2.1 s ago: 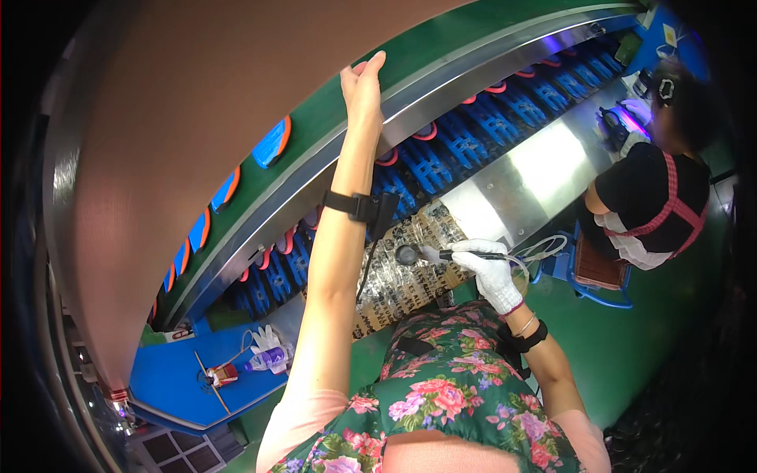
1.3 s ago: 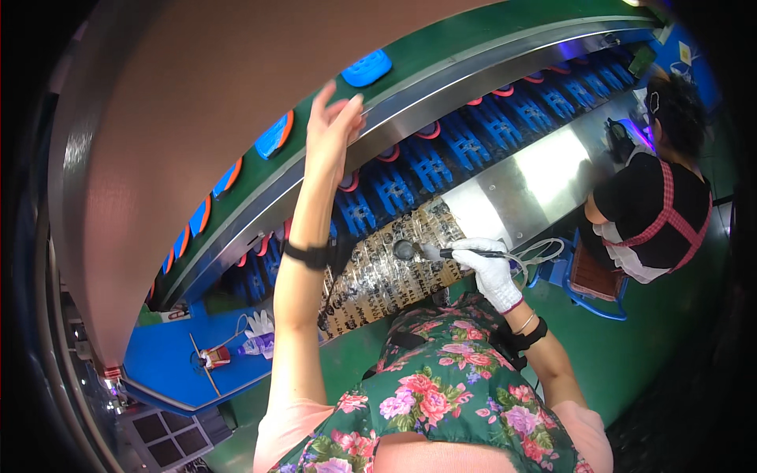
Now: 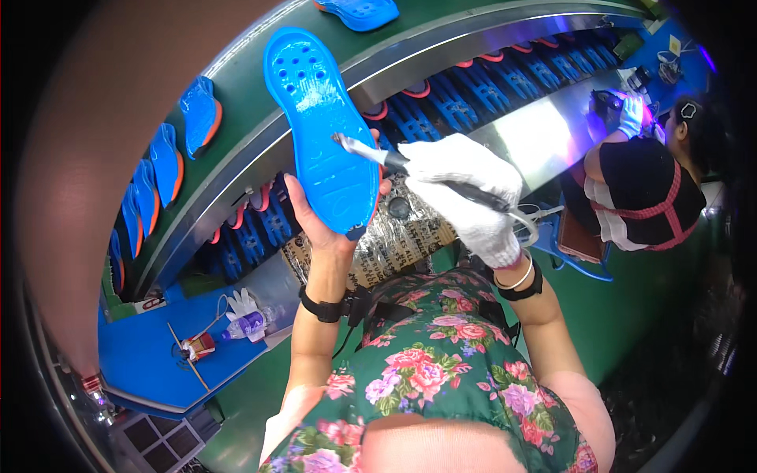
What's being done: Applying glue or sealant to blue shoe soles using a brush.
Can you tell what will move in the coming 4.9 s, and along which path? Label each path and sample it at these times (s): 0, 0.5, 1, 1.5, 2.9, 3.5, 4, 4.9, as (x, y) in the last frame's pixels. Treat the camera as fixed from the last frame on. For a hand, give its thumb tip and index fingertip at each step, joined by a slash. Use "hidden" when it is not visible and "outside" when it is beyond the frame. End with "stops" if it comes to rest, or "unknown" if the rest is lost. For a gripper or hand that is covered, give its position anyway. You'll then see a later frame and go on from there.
glue brush with black handle: (408, 166) (425, 215) (452, 215) (456, 218) (439, 196) (411, 175) (390, 222) (404, 233)
blue shoe sole with orange trim: (323, 130) (351, 133) (261, 76) (253, 87) stops
blue shoe sole with orange trim: (358, 11) (358, 11) (358, 11) (358, 11) (400, 208) (394, 203) (384, 201) (356, 211)
left hand: (273, 176)/(340, 127) (285, 168)/(367, 126) (230, 104)/(278, 68) (253, 105)/(308, 77) (338, 202)/(400, 176) (347, 199)/(393, 172) (338, 208)/(382, 182) (298, 213)/(370, 195)
right hand: (421, 186)/(419, 167) (446, 225)/(440, 211) (465, 219)/(456, 204) (462, 221)/(456, 208) (446, 209)/(444, 192) (416, 209)/(404, 186) (407, 242)/(393, 232) (407, 255)/(401, 247)

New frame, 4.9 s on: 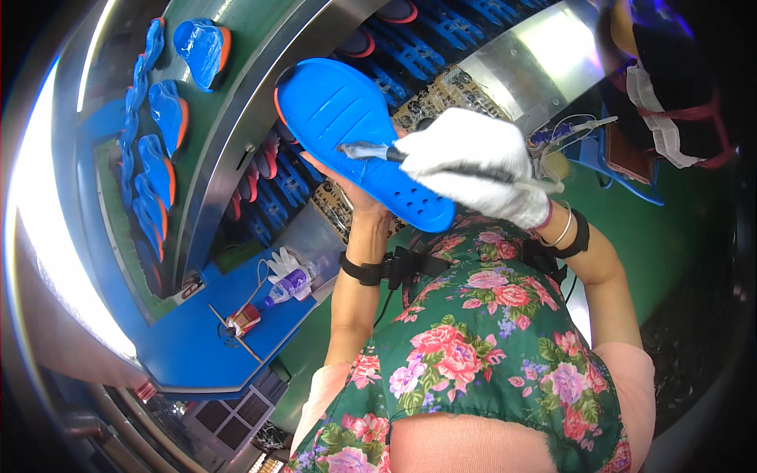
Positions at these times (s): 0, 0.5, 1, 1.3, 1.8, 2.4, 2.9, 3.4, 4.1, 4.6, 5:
glue brush with black handle: (414, 158) (410, 189) (430, 170) (443, 212) (472, 191) (500, 124) (507, 102) (472, 85) (455, 109) (479, 119) (478, 165)
blue shoe sole with orange trim: (358, 142) (334, 127) (339, 118) (371, 105) (423, 107) (424, 121) (439, 103) (433, 95) (388, 66) (382, 65) (399, 66)
left hand: (295, 161)/(376, 120) (280, 161)/(358, 110) (274, 143)/(350, 89) (297, 103)/(397, 78) (357, 75)/(438, 96) (398, 127)/(430, 119) (387, 123)/(447, 89) (415, 129)/(444, 108) (360, 97)/(427, 57) (335, 93)/(412, 43) (349, 92)/(432, 58)
right hand: (424, 186)/(413, 176) (419, 204)/(411, 196) (432, 188)/(427, 172) (451, 217)/(438, 209) (467, 202)/(458, 196) (486, 135)/(482, 121) (503, 117)/(503, 97) (478, 113)/(460, 87) (465, 127)/(453, 107) (476, 152)/(470, 134) (479, 189)/(469, 179)

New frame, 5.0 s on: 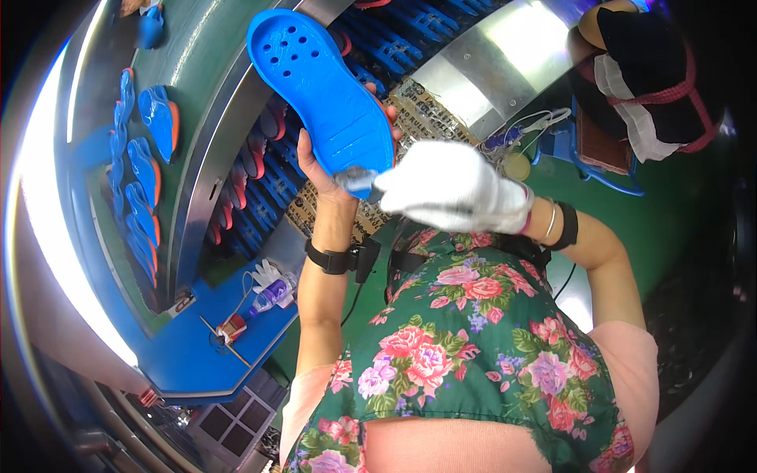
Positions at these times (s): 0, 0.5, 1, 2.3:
glue brush with black handle: (400, 187) (404, 235) (401, 223) (401, 74)
blue shoe sole with orange trim: (325, 104) (345, 112) (379, 117) (375, 122)
left hand: (287, 133)/(365, 85) (297, 135)/(380, 101) (323, 124)/(388, 118) (338, 129)/(396, 109)
right hand: (404, 208)/(389, 202) (413, 242)/(402, 238) (418, 235)/(399, 233) (406, 94)/(389, 84)

